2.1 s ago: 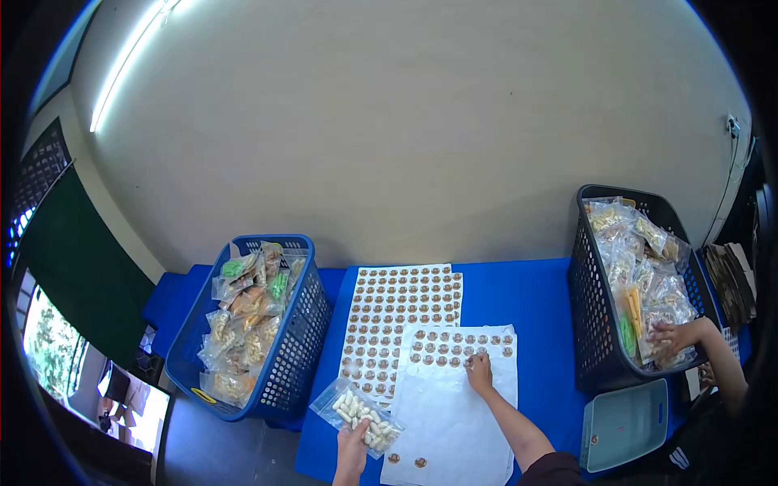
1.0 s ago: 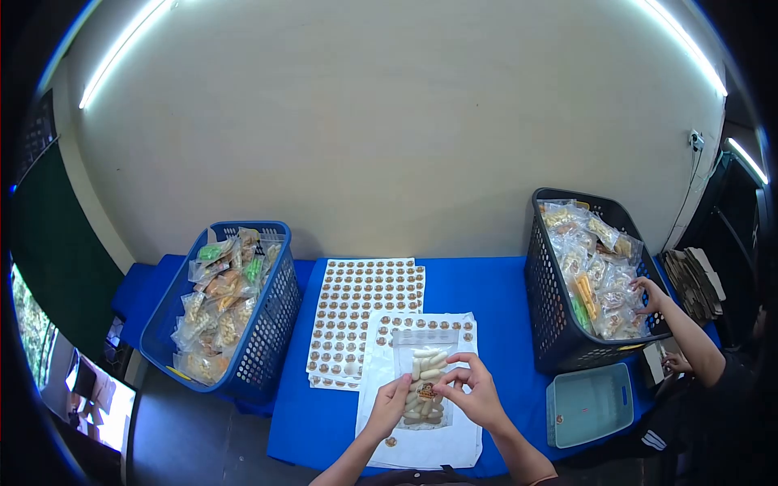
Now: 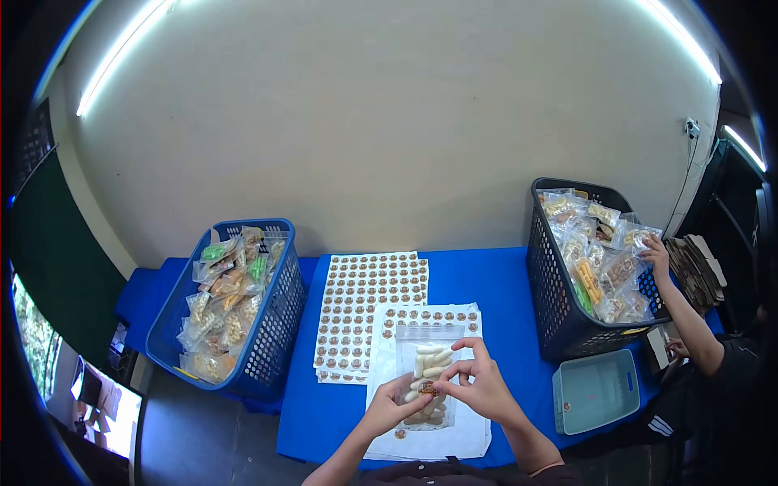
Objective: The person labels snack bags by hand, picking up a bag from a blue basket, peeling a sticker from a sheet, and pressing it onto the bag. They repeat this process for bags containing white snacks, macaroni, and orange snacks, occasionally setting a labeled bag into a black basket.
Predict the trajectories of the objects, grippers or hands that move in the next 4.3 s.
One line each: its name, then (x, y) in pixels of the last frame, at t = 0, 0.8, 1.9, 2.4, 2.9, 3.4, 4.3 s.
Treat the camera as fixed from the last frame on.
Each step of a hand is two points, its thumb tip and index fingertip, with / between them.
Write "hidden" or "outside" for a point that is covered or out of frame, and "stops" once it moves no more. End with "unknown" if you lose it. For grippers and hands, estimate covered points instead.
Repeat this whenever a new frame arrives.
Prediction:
left hand: (431, 398)/(430, 376) (433, 399)/(429, 377) (424, 383)/(431, 371) (438, 400)/(435, 373) (426, 383)/(430, 371) (429, 386)/(432, 369) (434, 396)/(433, 373)
right hand: (437, 387)/(456, 355) (437, 380)/(479, 341) (445, 379)/(440, 368) (444, 378)/(443, 376) (434, 388)/(436, 373) (434, 394)/(440, 368) (445, 384)/(442, 372)

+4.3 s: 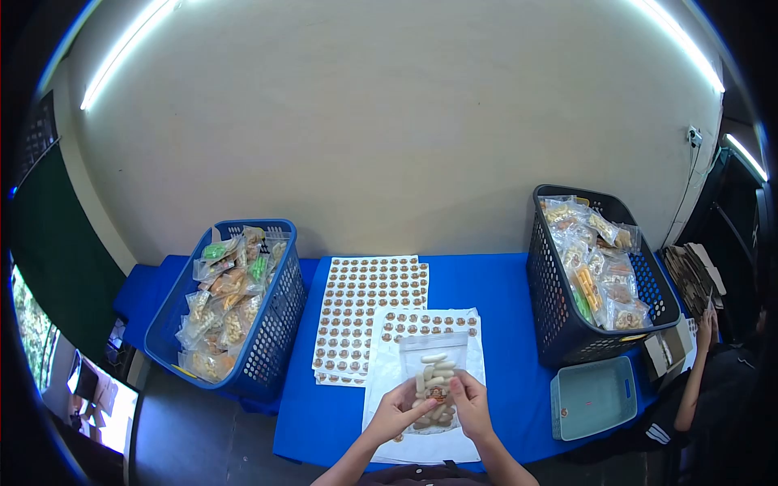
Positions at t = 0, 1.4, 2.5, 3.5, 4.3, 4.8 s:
clear bag of white snacks: (434, 384) (392, 392) (412, 396) (371, 409) (452, 354) hidden
round brown sticker: (438, 394) hidden hidden (382, 416) (455, 363) hidden
left hand: (433, 400)/(432, 377) (372, 361)/(375, 368) (408, 385)/(410, 385) (359, 355)/(364, 368) (419, 387)/(421, 370) (385, 408)/(392, 397)
right hand: (444, 388)/(441, 376) (409, 425)/(415, 425) (418, 395)/(421, 389) (403, 415)/(393, 418) (469, 389)/(463, 399) (557, 335)/(548, 336)

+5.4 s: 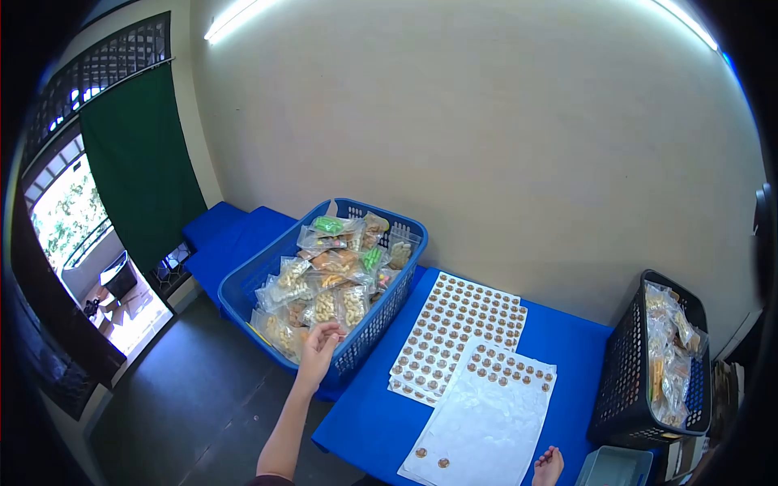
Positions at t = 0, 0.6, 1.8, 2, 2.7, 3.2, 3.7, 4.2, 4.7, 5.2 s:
clear bag of macaroni snacks: hidden hidden (472, 429) (492, 411) (443, 397) (450, 406) (457, 401) (437, 398) (453, 392) (466, 408)
round brown sticker: (502, 382) (502, 382) (502, 382) (502, 382) (502, 382) (502, 381) (506, 381) (508, 383) (477, 402) (466, 414)
left hand: (337, 335)/(340, 327) (300, 309)/(291, 297) (430, 416)/(436, 416) (444, 401)/(452, 394) (449, 396)/(450, 395) (457, 408)/(454, 404) (467, 407)/(463, 403) (443, 406)/(442, 395) (447, 400)/(451, 398) (453, 409)/(461, 408)
right hand: (556, 448)/(552, 448) (503, 431)/(501, 428) (484, 432)/(510, 422) (501, 434)/(509, 433) (488, 405)/(492, 399) (502, 387)/(506, 380) (505, 391)/(506, 382) (508, 387)/(509, 386) (486, 403)/(484, 398) (475, 417)/(490, 398)

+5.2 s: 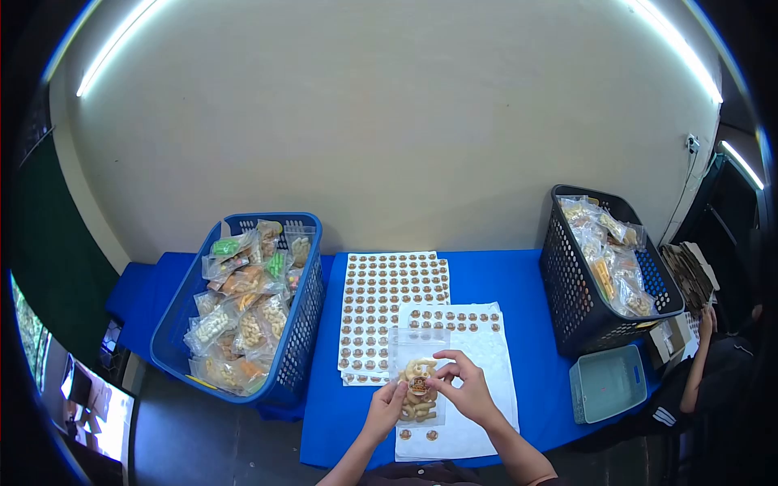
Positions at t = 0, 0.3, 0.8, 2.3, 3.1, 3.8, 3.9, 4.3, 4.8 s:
clear bag of macaroni snacks: (417, 378) (420, 379) (409, 383) (435, 391) (433, 375) (441, 382) stops
round brown sticker: (419, 384) (423, 384) (411, 385) (439, 396) (438, 380) (446, 389) (443, 391) (437, 392) (443, 394)
left hand: (405, 383)/(414, 379) (413, 388)/(418, 381) (403, 389)/(410, 388) (427, 397)/(430, 397) (428, 389)/(428, 386) (438, 396)/(439, 393) stops
right hand: (429, 383)/(436, 359) (430, 385)/(438, 360) (419, 391)/(435, 361) (443, 381)/(440, 387) (439, 392)/(446, 369) (448, 392)/(447, 383) (450, 392)/(448, 385) (441, 393)/(442, 388) (448, 390)/(445, 388)

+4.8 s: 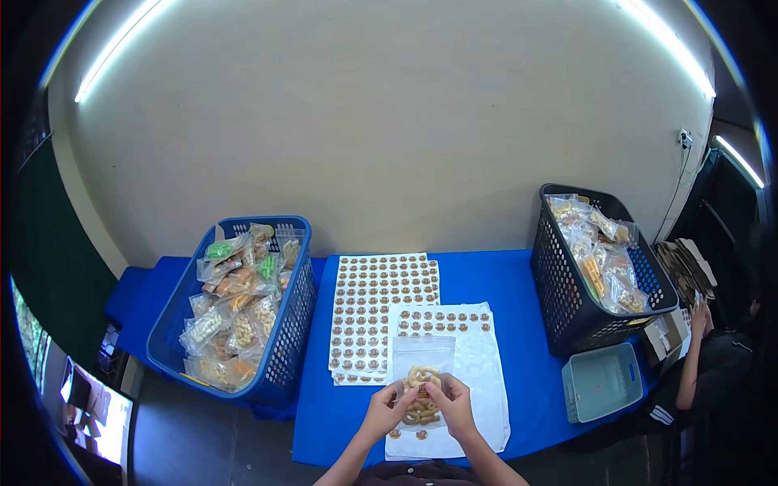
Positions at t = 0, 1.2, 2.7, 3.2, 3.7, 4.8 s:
clear bag of macaroni snacks: (422, 383) (383, 391) (410, 398) (352, 389) (358, 386) (408, 386)
left hand: (413, 390)/(417, 387) (377, 366)/(376, 369) (400, 387)/(404, 383) (332, 357)/(340, 369) (336, 356)/(347, 367) (400, 397)/(398, 384)
right hand: (428, 386)/(426, 385) (406, 400)/(413, 401) (413, 388)/(417, 386) (362, 402)/(371, 399) (401, 399)/(402, 393) (436, 409)/(430, 413)

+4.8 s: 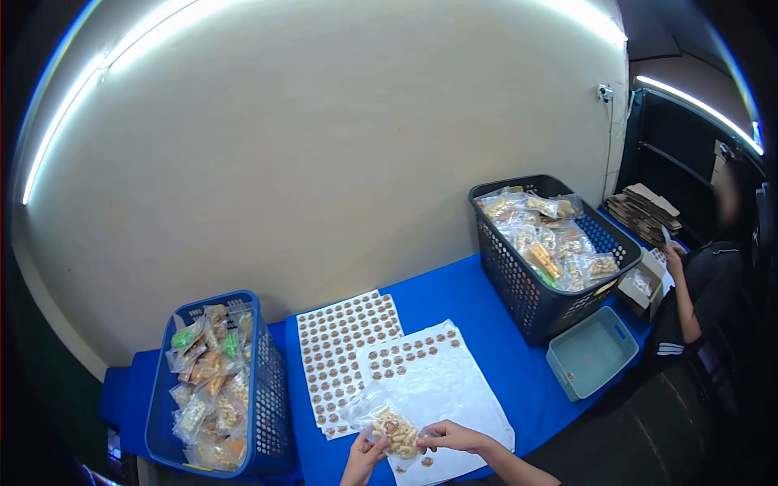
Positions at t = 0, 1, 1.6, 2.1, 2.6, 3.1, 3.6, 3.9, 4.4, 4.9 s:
clear bag of macaroni snacks: (226, 412) (226, 412) (226, 409) (229, 338) (415, 392) (369, 415) (308, 423) (300, 431) (303, 424) (319, 428)
round brown sticker: (400, 371) (400, 371) (400, 371) (400, 371) (400, 371) (400, 371) (400, 371) (400, 371) (401, 371) (396, 387)
left hand: (382, 439)/(378, 426) (253, 399)/(251, 390) (259, 422)/(237, 409) (219, 363)/(227, 355) (372, 429)/(378, 418) (376, 438)/(379, 431) (311, 429)/(312, 422) (302, 436)/(302, 429) (308, 429)/(307, 424) (326, 434)/(327, 428)
right hand: (419, 441)/(417, 445) (478, 378)/(480, 389) (485, 401)/(485, 409) (438, 405)/(441, 406) (424, 414)/(424, 407) (386, 444)/(386, 429) (384, 397)/(392, 386) (401, 389)/(406, 367) (404, 388)/(401, 374) (400, 390)/(401, 386)

